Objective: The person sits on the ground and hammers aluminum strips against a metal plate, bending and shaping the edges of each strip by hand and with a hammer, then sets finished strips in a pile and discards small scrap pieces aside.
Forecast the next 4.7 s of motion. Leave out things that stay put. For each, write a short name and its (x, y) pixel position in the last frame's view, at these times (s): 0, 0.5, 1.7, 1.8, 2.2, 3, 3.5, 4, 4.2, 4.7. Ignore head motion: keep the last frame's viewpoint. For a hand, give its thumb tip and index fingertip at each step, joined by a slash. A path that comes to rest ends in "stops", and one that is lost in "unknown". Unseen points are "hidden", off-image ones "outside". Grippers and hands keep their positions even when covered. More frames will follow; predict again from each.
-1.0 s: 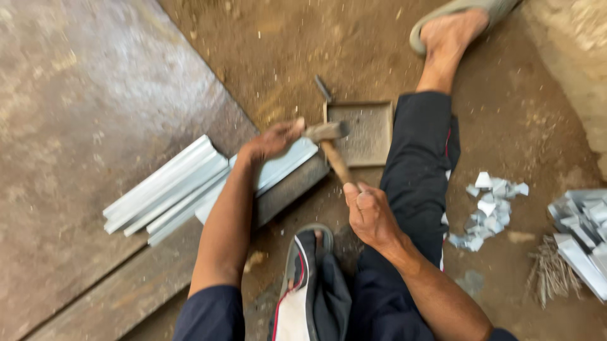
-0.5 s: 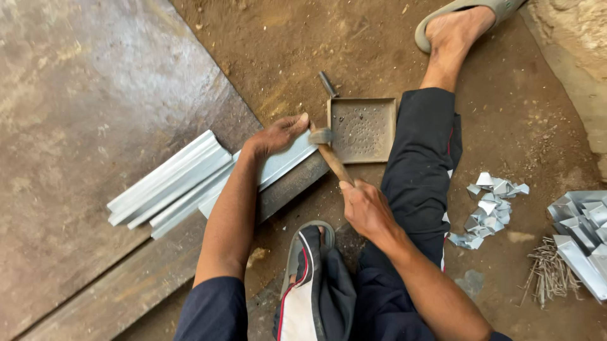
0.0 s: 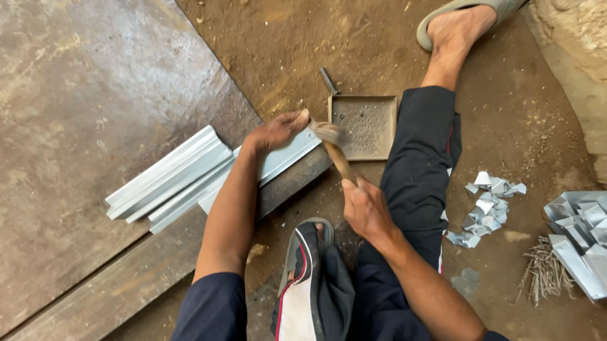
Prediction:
wooden-handled hammer: (337, 157) (453, 187) (390, 193) (386, 196) (379, 175) (355, 216) stops
bent aluminum strip: (269, 167) (268, 162) (251, 171) (270, 199) (274, 201) (279, 196) (276, 196) (277, 195) (273, 199) (278, 205)
left hand: (310, 113)/(314, 118) (309, 110)/(315, 120) (304, 161)/(302, 130) (314, 175)/(320, 148) (307, 178)/(323, 156) (315, 176)/(325, 160) (312, 182)/(323, 160) (315, 177)/(325, 158) (316, 180)/(324, 160) (318, 188)/(332, 169)
right hand: (348, 181)/(350, 188) (394, 210)/(382, 217) (381, 217)/(388, 231) (378, 214)/(385, 229) (373, 189)/(380, 202) (343, 170)/(346, 163) (340, 110)/(336, 119) (349, 134)/(349, 147) (345, 161)/(341, 163) (335, 158)/(333, 154)

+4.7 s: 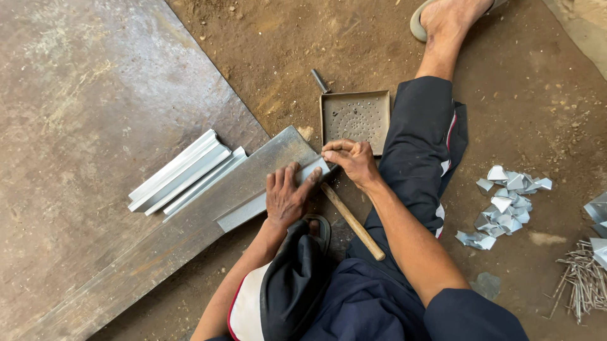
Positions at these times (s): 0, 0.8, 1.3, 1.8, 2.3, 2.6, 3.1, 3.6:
wooden-handled hammer: (344, 212) (344, 212) (344, 212) (337, 204) (337, 180) (338, 186) (334, 182) (364, 206)
bent aluminum strip: (267, 200) (265, 197) (263, 194) (271, 189) stops
left hand: (306, 185)/(318, 166) (307, 183)/(315, 163) (314, 180)/(304, 146) (315, 173)/(313, 143) (315, 172)/(313, 139) stops
right hand: (326, 155)/(324, 152) (320, 153)/(315, 145) (315, 155)/(317, 140) (330, 208)/(345, 200) (357, 202)/(363, 214) (355, 208)/(357, 205) (355, 203)/(360, 210) (374, 222)/(364, 227)

